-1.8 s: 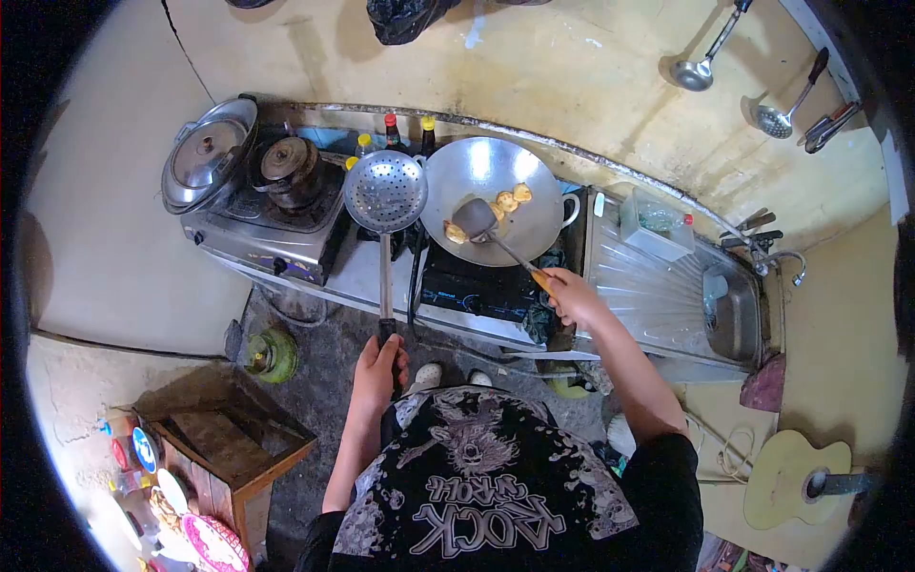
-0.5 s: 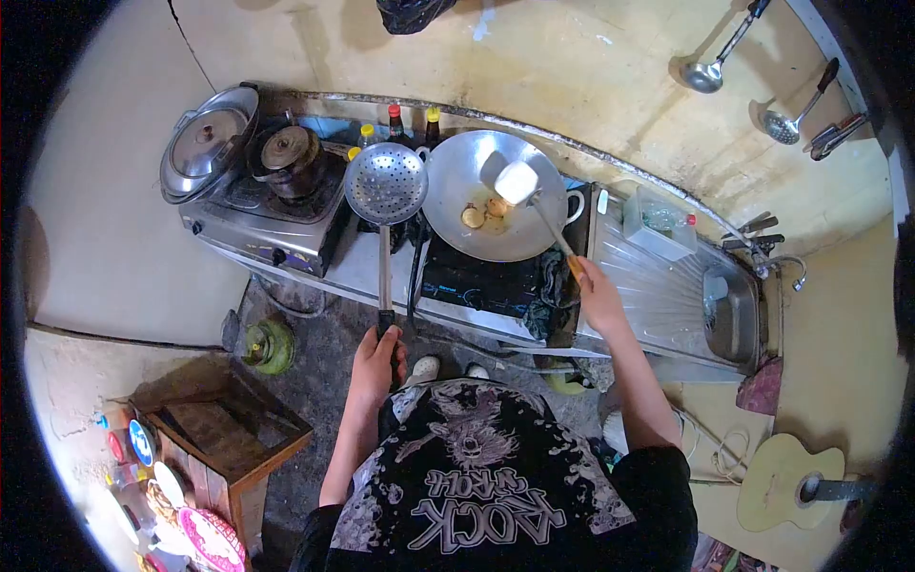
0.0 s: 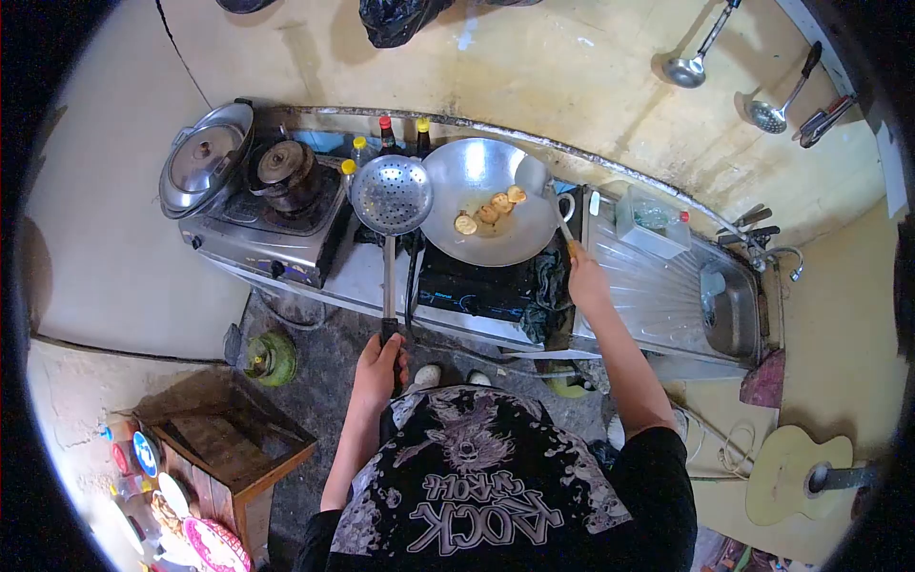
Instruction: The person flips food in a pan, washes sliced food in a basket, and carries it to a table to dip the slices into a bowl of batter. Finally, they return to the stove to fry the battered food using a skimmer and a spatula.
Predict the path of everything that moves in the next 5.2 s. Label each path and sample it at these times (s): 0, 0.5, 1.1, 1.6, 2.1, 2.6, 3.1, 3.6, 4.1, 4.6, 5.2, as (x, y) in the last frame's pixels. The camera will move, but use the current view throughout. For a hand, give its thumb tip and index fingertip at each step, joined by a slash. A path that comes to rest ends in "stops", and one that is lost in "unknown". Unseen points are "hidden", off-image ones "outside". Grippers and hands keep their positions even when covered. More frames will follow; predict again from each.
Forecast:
metal spatula with wooden handle: (558, 212) (527, 217) (523, 231) (499, 242) (491, 252) (535, 225) (540, 217) (525, 235) (497, 231) (489, 234) (524, 222)
right hand: (575, 259)/(577, 244) (569, 276)/(567, 263) (561, 271)/(558, 259) (558, 267)/(546, 263) (564, 289)/(552, 280) (574, 272)/(574, 259) (567, 266)/(570, 250) (560, 260)/(557, 253) (537, 267)/(534, 259) (534, 277)/(533, 265) (554, 271)/(555, 260)

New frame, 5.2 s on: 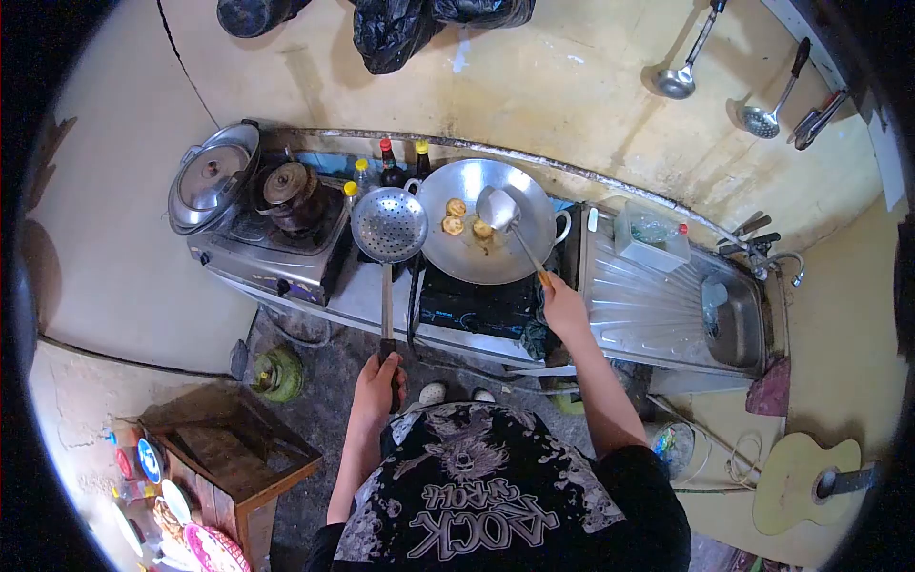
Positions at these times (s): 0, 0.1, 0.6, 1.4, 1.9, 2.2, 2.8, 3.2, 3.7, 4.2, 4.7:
perforated metal skimmer with black handle: (387, 260) (390, 259) (388, 263) (383, 263) (389, 262) (395, 271) (188, 449) (186, 507) (187, 510) (179, 506) (179, 506)
metal spatula with wooden handle: (520, 240) (507, 235) (512, 225) (527, 243) (496, 249) (506, 271) (506, 271) (506, 271) hidden hidden hidden
left hand: (393, 355)/(399, 363) (394, 355)/(399, 362) (391, 356)/(397, 364) (372, 357)/(378, 363) (359, 358)/(363, 367) (344, 383)/(352, 393) (222, 552)/(231, 553) (213, 558)/(218, 560) (204, 554)/(212, 551) outside/(226, 571) outside
right hand: (548, 288)/(550, 277) (535, 284)/(537, 273) (534, 278)/(540, 269) (545, 307)/(552, 283) (510, 324)/(517, 294) (501, 372)/(521, 352) (488, 534)/(498, 524) (450, 537)/(452, 532) outside outside/(338, 567) outside/(221, 567)

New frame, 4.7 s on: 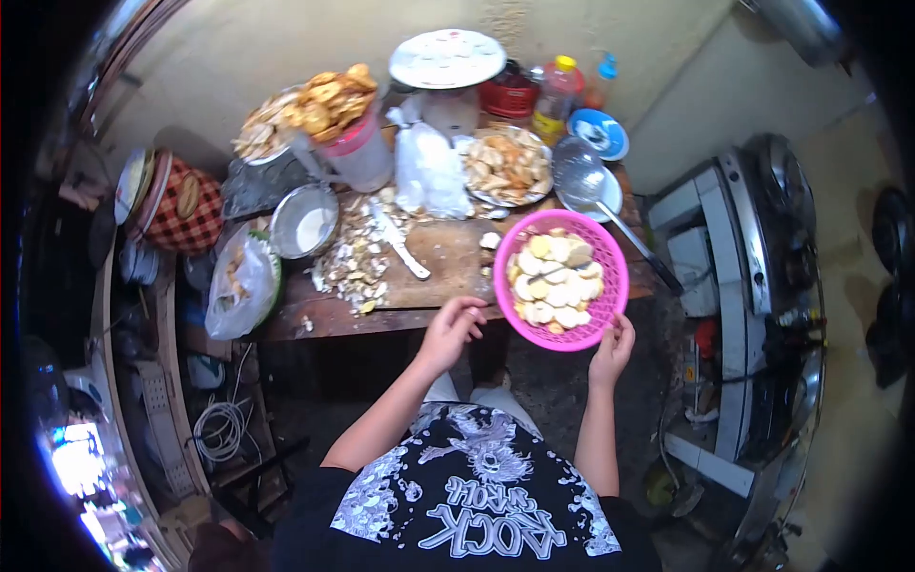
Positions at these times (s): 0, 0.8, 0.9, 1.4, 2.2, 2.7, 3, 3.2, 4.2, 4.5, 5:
grey batter bowl with white rim: (305, 222) (305, 222) (312, 225) (434, 237) (434, 246) stops
round pale yellow slice: hidden hidden hidden hidden hidden hidden (594, 272) (556, 267) (415, 250) stops
round pale yellow slice: hidden hidden hidden hidden hidden hidden hidden hidden hidden (560, 236) (434, 240)
left hand: (472, 311)/(479, 304) (293, 250)/(296, 248) (296, 257)/(297, 251) (389, 249)/(396, 239) (385, 248)/(400, 248) (385, 248)/(396, 250) (380, 249)/(388, 250) (369, 250)/(372, 250) (358, 257)/(361, 256) stops
right hand: (611, 329)/(616, 316) (505, 287)/(506, 278) (519, 291)/(520, 282) (588, 324)/(591, 317) (549, 300)/(563, 287) (583, 280)/(599, 276) (593, 272)/(604, 270) (550, 263)/(560, 257) (553, 243)/(555, 233) (551, 240)/(553, 235) (448, 235)/(449, 226)

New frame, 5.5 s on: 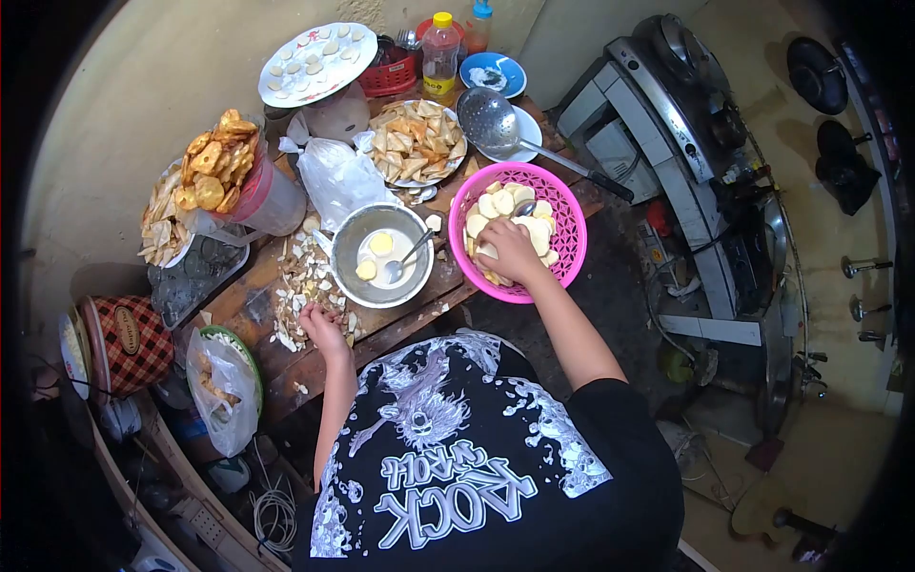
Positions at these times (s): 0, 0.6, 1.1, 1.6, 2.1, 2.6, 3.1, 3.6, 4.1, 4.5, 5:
round pale yellow slice: hidden hidden (468, 226) (381, 271) stops
left hand: (315, 307)/(313, 303) (322, 306)/(321, 303) (321, 309)/(322, 306) (318, 314)/(318, 310) (320, 299)/(321, 295) (314, 299)/(314, 294) (313, 302)/(312, 296) (337, 315)/(335, 310) stops
right hand: (484, 258)/(484, 243) (480, 253)/(482, 238) (463, 238)/(469, 231) (499, 262)/(491, 242) (496, 256)/(494, 236) (531, 284)/(522, 271) (535, 247)/(542, 229) (528, 251)/(528, 231) (549, 231)/(541, 215) (539, 265)/(533, 235) (542, 261)/(538, 257)

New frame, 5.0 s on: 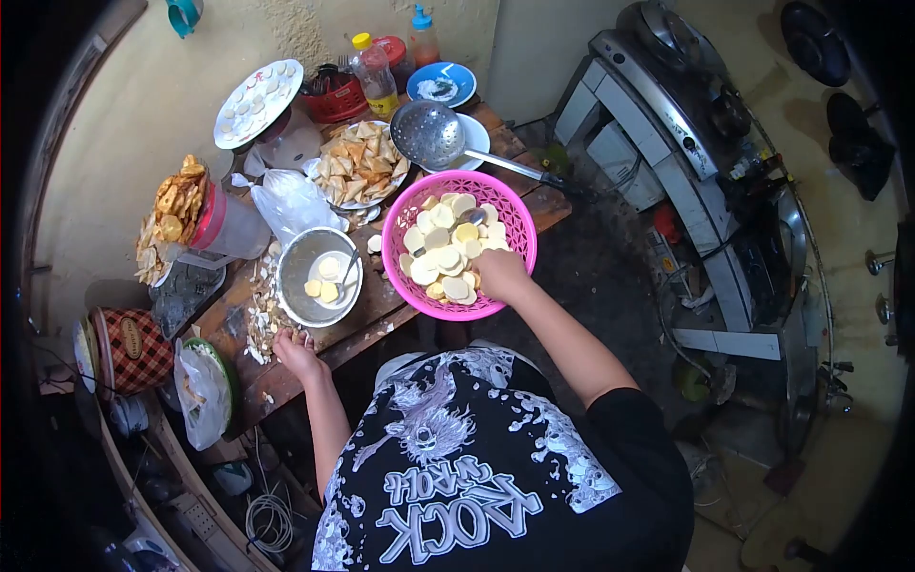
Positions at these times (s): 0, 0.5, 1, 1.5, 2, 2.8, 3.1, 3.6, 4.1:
small batter-coated metal spoon: (346, 276) (346, 276) (346, 276) (339, 277) (327, 268) (329, 285) (338, 297) (334, 293) (347, 254)
round pale yellow slice: hidden (469, 268) (350, 280) (317, 303) hidden hidden hidden hidden hidden
left hand: (281, 332)/(282, 326) (274, 333)/(275, 328) (255, 341)/(255, 337) (287, 315)/(288, 309) (302, 313)/(298, 297) (299, 314)/(282, 290) stops
right hand: (484, 277)/(481, 273) (469, 275)/(475, 264) (356, 282)/(356, 269) (336, 270)/(340, 271) (332, 282)/(321, 274) (329, 308)/(320, 295) (345, 306)/(336, 295) (340, 298)/(330, 288) (350, 283)/(342, 270)

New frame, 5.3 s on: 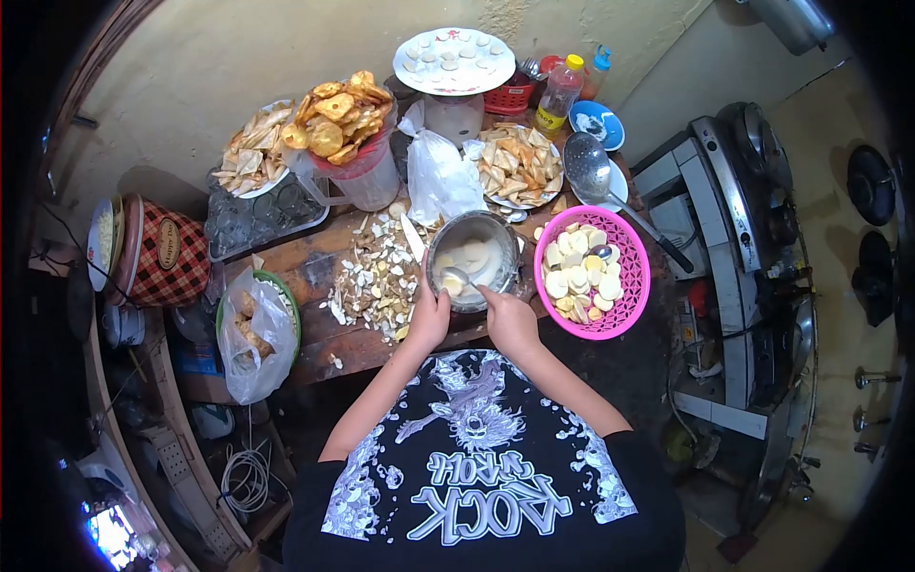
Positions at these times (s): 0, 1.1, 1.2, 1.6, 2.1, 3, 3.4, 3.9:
perforated metal skimmer with black handle: (608, 194) (608, 194) (608, 194) (608, 194) (608, 194) (656, 210) (778, 225) (807, 308)
small batter-coated metal spoon: (463, 279) (480, 248) (478, 247) (477, 262) (477, 262) hidden hidden hidden
left hand: (443, 292)/(424, 259) (440, 289)/(426, 269) (439, 292)/(426, 273) (437, 282)/(430, 271) (450, 268)/(442, 254) (722, 265)/(722, 272) (791, 314)/(788, 317) (808, 358)/(805, 360)
right hand: (497, 304)/(487, 289) (506, 280)/(498, 260) (507, 276)/(500, 255) (555, 295)/(561, 291) (604, 444)/(604, 445) (632, 450)/(627, 451) (765, 405)/(770, 404) (790, 381)/(796, 378)

